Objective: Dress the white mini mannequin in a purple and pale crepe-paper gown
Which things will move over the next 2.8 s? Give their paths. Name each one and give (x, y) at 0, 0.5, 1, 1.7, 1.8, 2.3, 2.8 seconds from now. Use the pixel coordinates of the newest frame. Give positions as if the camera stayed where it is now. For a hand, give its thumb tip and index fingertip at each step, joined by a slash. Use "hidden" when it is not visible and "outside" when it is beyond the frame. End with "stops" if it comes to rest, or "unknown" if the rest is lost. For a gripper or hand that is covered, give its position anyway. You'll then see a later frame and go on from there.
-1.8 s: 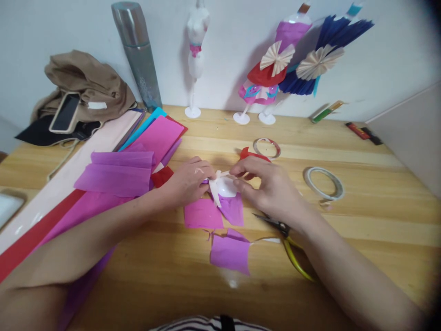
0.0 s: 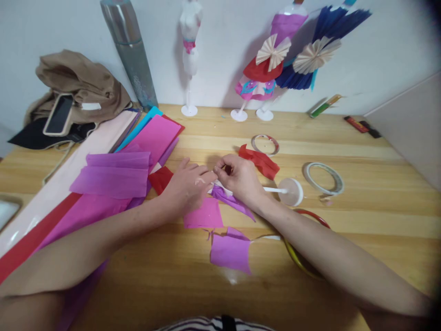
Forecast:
left hand: (207, 183)/(211, 184) (207, 179)/(211, 183) (207, 175)/(206, 182) (208, 181)/(210, 186) (207, 182)/(210, 187) (207, 180)/(209, 187) (206, 190)/(210, 194)

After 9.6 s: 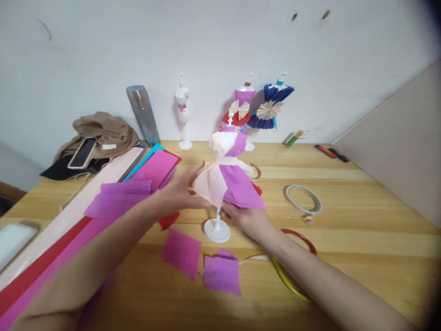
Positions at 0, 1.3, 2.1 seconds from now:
right hand: (216, 198)/(224, 208) (222, 198)/(222, 194) unknown

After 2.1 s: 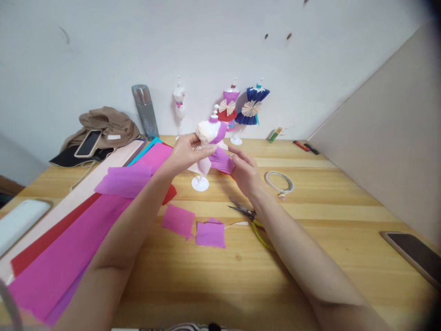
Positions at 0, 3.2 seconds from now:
left hand: (218, 148)/(213, 147) (194, 139)/(193, 145)

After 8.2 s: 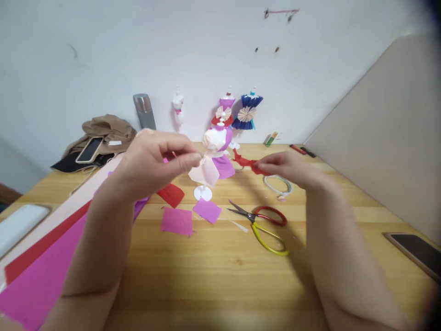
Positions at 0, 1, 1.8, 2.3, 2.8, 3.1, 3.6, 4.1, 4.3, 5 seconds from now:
large red crepe-paper piece: (248, 164) (229, 183) (239, 178) (241, 181) (156, 121) (154, 136) (159, 165) (139, 162) (132, 161) (128, 166)
scissors with red and yellow handles: (259, 222) (259, 222) (259, 222) (259, 222) (259, 222) (259, 222) (259, 222) (259, 222) (259, 222) (255, 196)
left hand: (200, 155)/(197, 162) (233, 182)/(242, 159) (237, 188)/(238, 183) (246, 191)/(235, 188) (143, 121)/(142, 121) (146, 130)/(146, 134) (153, 144)/(154, 148) (146, 143)/(141, 145) (144, 141)/(136, 141) (134, 144)/(131, 151)
right hand: (264, 160)/(260, 165) (239, 177)/(236, 172) (252, 157)/(254, 161) (254, 159)/(256, 164) unknown

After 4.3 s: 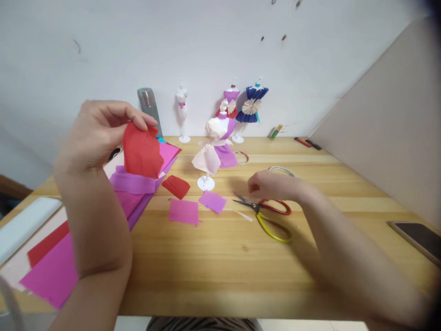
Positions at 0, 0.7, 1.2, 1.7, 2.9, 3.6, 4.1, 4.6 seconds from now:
large red crepe-paper piece: (142, 152) (140, 156) (178, 184) (218, 201) (199, 249) stops
scissors with red and yellow handles: (265, 213) (260, 186) (262, 176) stops
left hand: (154, 131)/(147, 131) (146, 134)/(143, 141) (178, 165)/(183, 173) (186, 160)/(190, 159) unknown
right hand: (256, 195)/(259, 199) (259, 184)/(262, 190) (194, 189)/(189, 148) (232, 182)/(229, 186) (228, 115)/(223, 115) (223, 117)/(225, 119) (224, 121)/(222, 118) (226, 120)/(225, 117)

